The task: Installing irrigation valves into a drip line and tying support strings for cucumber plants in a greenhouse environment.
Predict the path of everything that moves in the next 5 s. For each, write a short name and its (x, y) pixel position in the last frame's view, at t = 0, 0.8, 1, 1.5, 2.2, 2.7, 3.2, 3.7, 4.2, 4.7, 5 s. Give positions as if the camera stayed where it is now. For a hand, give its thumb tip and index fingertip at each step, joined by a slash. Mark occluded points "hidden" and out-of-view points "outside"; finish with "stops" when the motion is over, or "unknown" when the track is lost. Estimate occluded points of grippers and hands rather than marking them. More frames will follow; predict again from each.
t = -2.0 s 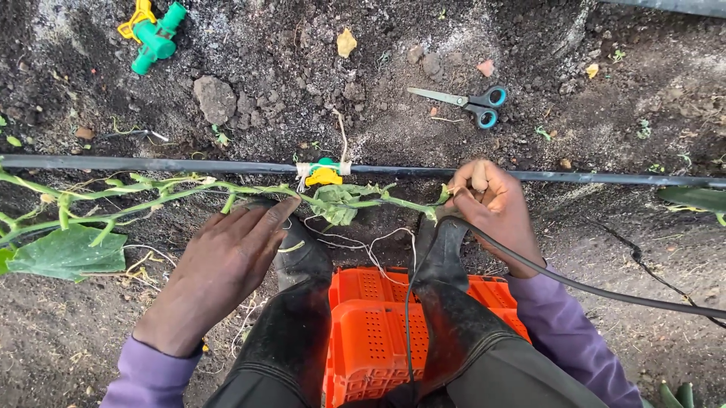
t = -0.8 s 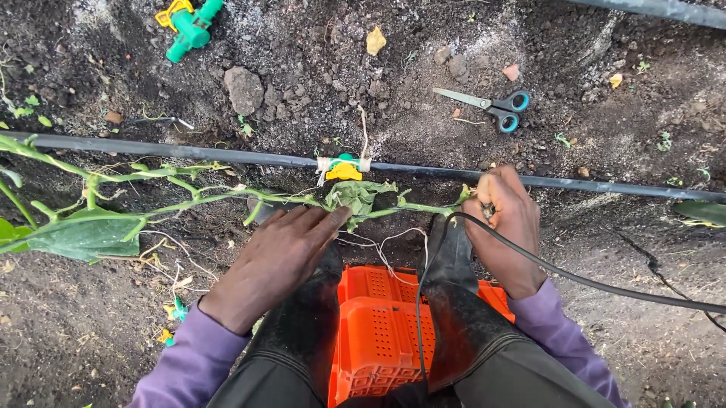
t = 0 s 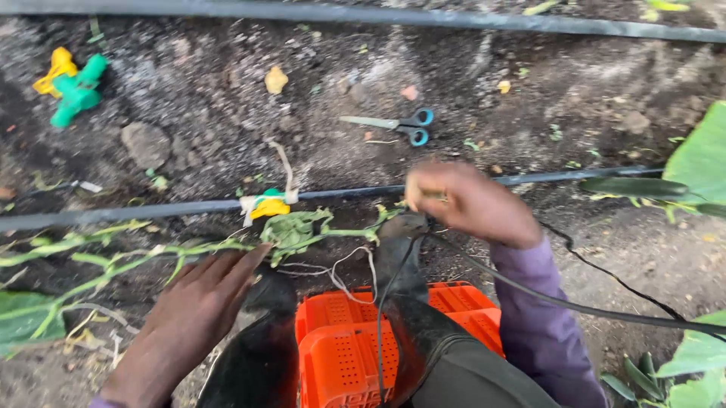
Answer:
green valve with yellow handle: (74, 87) (74, 87) (74, 87) (76, 93) (264, 195) (302, 210) (343, 203) (323, 183) (328, 163) (330, 152) (372, 134)
left hand: (251, 283)/(266, 243) (201, 266)/(213, 249) (130, 218)/(146, 205) (95, 112)/(62, 81) (227, 213)/(238, 177) (215, 237)/(218, 208) (225, 233)/(233, 202) (236, 217)/(242, 188) (288, 179)/(297, 160) (298, 173)/(297, 152) (341, 151)/(342, 135)
right hand: (411, 191)/(419, 202) (365, 205)/(369, 206) (373, 197)/(374, 196) (365, 203)/(368, 207) (288, 223)/(279, 232) (321, 223)/(340, 234) (359, 208)/(343, 204) (342, 181)/(338, 199) (365, 161)/(351, 163) (413, 162)/(422, 152) (387, 159)/(405, 134)

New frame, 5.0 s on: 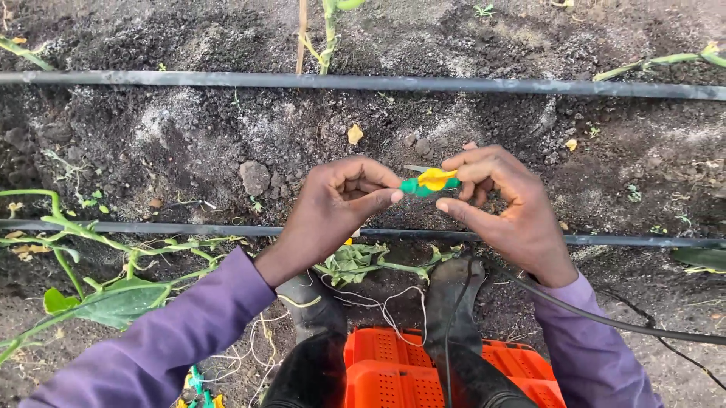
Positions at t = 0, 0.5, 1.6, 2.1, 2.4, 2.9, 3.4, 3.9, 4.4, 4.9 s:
green valve with yellow handle: (430, 182) (524, 82) (460, 79) stops
left hand: (400, 194)/(402, 182) (425, 93)/(431, 64) (413, 98)/(425, 86) (422, 91)/(437, 83) (435, 91)/(441, 83) (440, 84)/(443, 85) (440, 88)/(445, 85) (427, 83)/(445, 74) (428, 83)/(433, 85) (413, 75)/(436, 83)
right hand: (441, 204)/(458, 185) (527, 86)/(543, 80) (459, 85)/(462, 65) (470, 83)/(466, 64) (479, 84)/(468, 63) (517, 61)/(517, 49) (491, 85)/(495, 67) (486, 86)/(490, 74) (483, 87)/(490, 77) (489, 84)/(489, 77)

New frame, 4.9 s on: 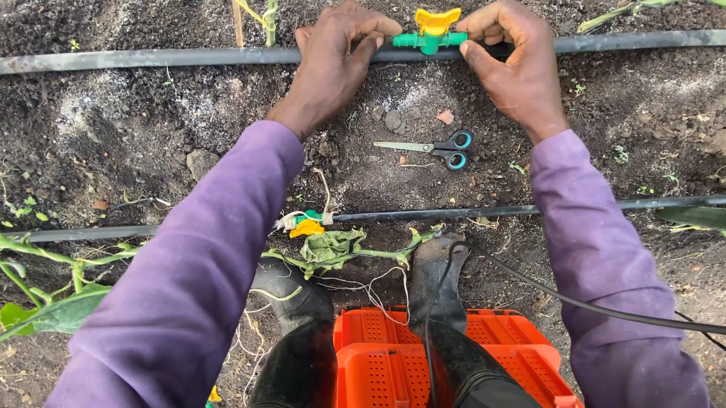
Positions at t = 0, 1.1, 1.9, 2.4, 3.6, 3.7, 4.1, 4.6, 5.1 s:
scissors with black and teal handles: (432, 148) (432, 148) (432, 148) (432, 148) (438, 160) (437, 159) (432, 174) (422, 147) (420, 127)
left hand: (376, 38)/(403, 45) (351, 37)/(360, 30) (413, 44)/(412, 43) (409, 41)/(415, 46) (408, 44)/(415, 46) (410, 44)/(416, 45) (409, 45)/(415, 47) (405, 43)/(408, 39) (404, 41)/(409, 36)
right hand: (463, 42)/(463, 35) (458, 43)/(477, 42) (458, 44)/(476, 42) (487, 39)/(503, 29) (454, 178)/(455, 160) (451, 177)/(454, 165) (447, 199)/(450, 195) (444, 182)/(438, 179) (430, 161)/(427, 164)

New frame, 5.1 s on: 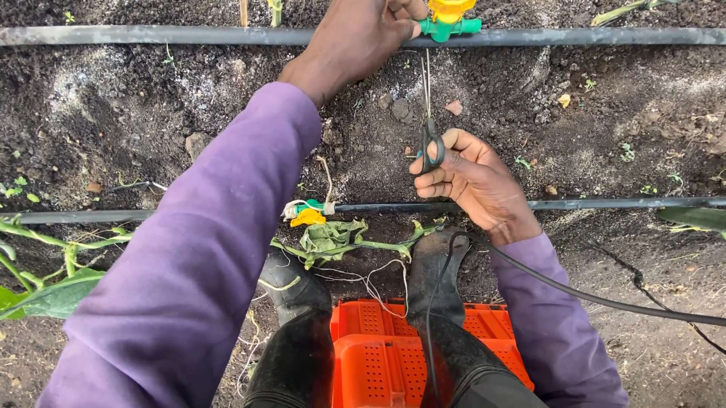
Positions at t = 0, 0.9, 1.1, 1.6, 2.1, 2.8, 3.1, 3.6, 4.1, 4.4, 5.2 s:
green valve with yellow handle: (446, 20) (448, 22) (447, 22) (446, 16) (335, 107) (320, 126) (319, 124) (316, 128) (311, 149) stops
scissors with black and teal handles: (429, 117) (426, 91) stops
dark gray drip hose: (304, 36) (304, 36) (304, 36) (304, 36) (304, 36) (304, 36) (304, 36) (304, 36) (304, 36) (304, 36) (269, 38)
left hand: (415, 26)/(420, 21) (414, 24)/(421, 20) (414, 23)/(421, 20) (418, 15)/(409, 17) (305, 107)/(316, 97) (290, 129)/(301, 116) (291, 129)/(301, 117) (287, 133)/(298, 121) (323, 75)/(332, 71) (405, 20)/(407, 16) (400, 33)/(402, 46)
right hand: (437, 152)/(434, 156) (430, 121)/(428, 121) (430, 121)/(433, 122) (431, 122)/(448, 126) (434, 124)/(451, 130) (434, 127)/(451, 131) (434, 127)/(453, 131) (435, 125)/(453, 130) (434, 125)/(452, 131) (433, 124)/(450, 131) (432, 132)/(454, 137)

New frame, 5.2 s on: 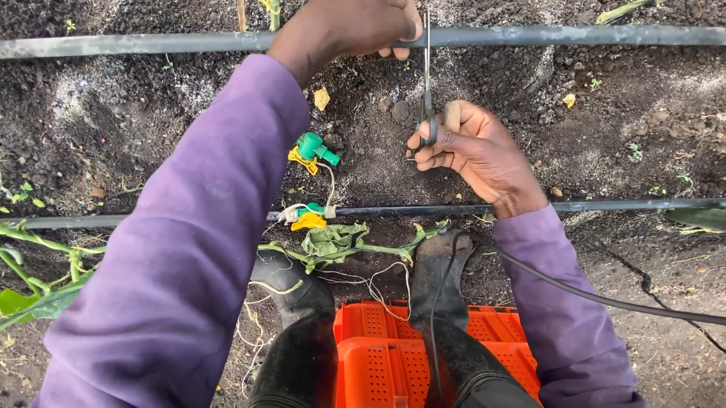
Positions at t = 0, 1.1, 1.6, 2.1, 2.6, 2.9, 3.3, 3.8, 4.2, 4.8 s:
green valve with yellow handle: (309, 151) (309, 151) (309, 151) (309, 151) (309, 151) (309, 151) (309, 151) (309, 151) (315, 153) (456, 138)
scissors with black and teal handles: (428, 91) (429, 80) (428, 79) (423, 83) (481, 94) (506, 109) (494, 112) stops
dark gray drip hose: (261, 41) (264, 48) (268, 47) (266, 48) (255, 50) (237, 56) (229, 62) (223, 79) (214, 71) (216, 95)
left hand: (398, 33)/(400, 45) (418, 37)/(419, 55) (417, 36)/(415, 57) (406, 30)/(404, 54) (400, 40)/(398, 56) (394, 69)/(392, 69) (376, 84)/(381, 77) (350, 103)/(365, 84) (336, 96)/(337, 80) (351, 118)/(358, 90)
right hand: (432, 132)/(453, 137) (429, 116)/(464, 125) (424, 120)/(462, 127) (420, 124)/(456, 126) (466, 131)/(477, 138) (496, 142)/(499, 144) (486, 146)/(489, 147) (328, 177)/(335, 157) (340, 167)/(347, 174) (475, 158)/(469, 131)

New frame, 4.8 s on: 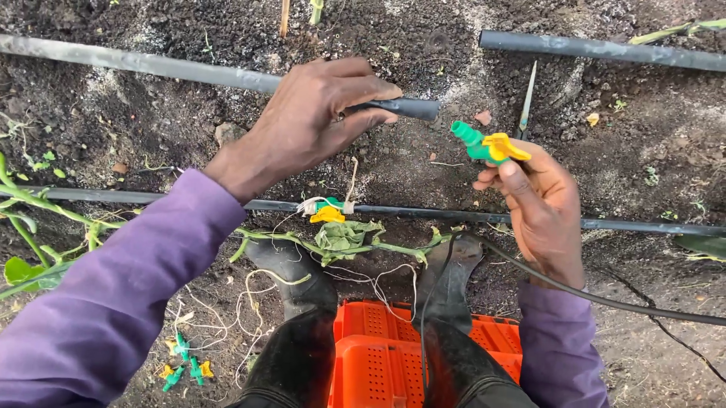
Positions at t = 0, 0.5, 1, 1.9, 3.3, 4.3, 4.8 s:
green valve with yellow handle: (489, 147) (487, 153) (485, 155) (470, 154) (456, 169) (454, 179) (455, 187)
dark gray drip hose: (263, 83) (280, 109) (292, 110) (287, 119) (256, 127) (246, 129) (252, 126)
left hand: (392, 117)/(401, 91) (414, 145)/(425, 115) (426, 148)/(436, 127) (420, 164)/(429, 132) (389, 175)/(382, 156) (378, 181)/(362, 171) (370, 165)/(360, 173)
right hand: (506, 168)/(500, 141) (510, 171)/(508, 145) (511, 173)/(508, 148) (497, 165)/(491, 149) (445, 189)/(439, 162) (444, 199)/(432, 167) (446, 206)/(431, 173)

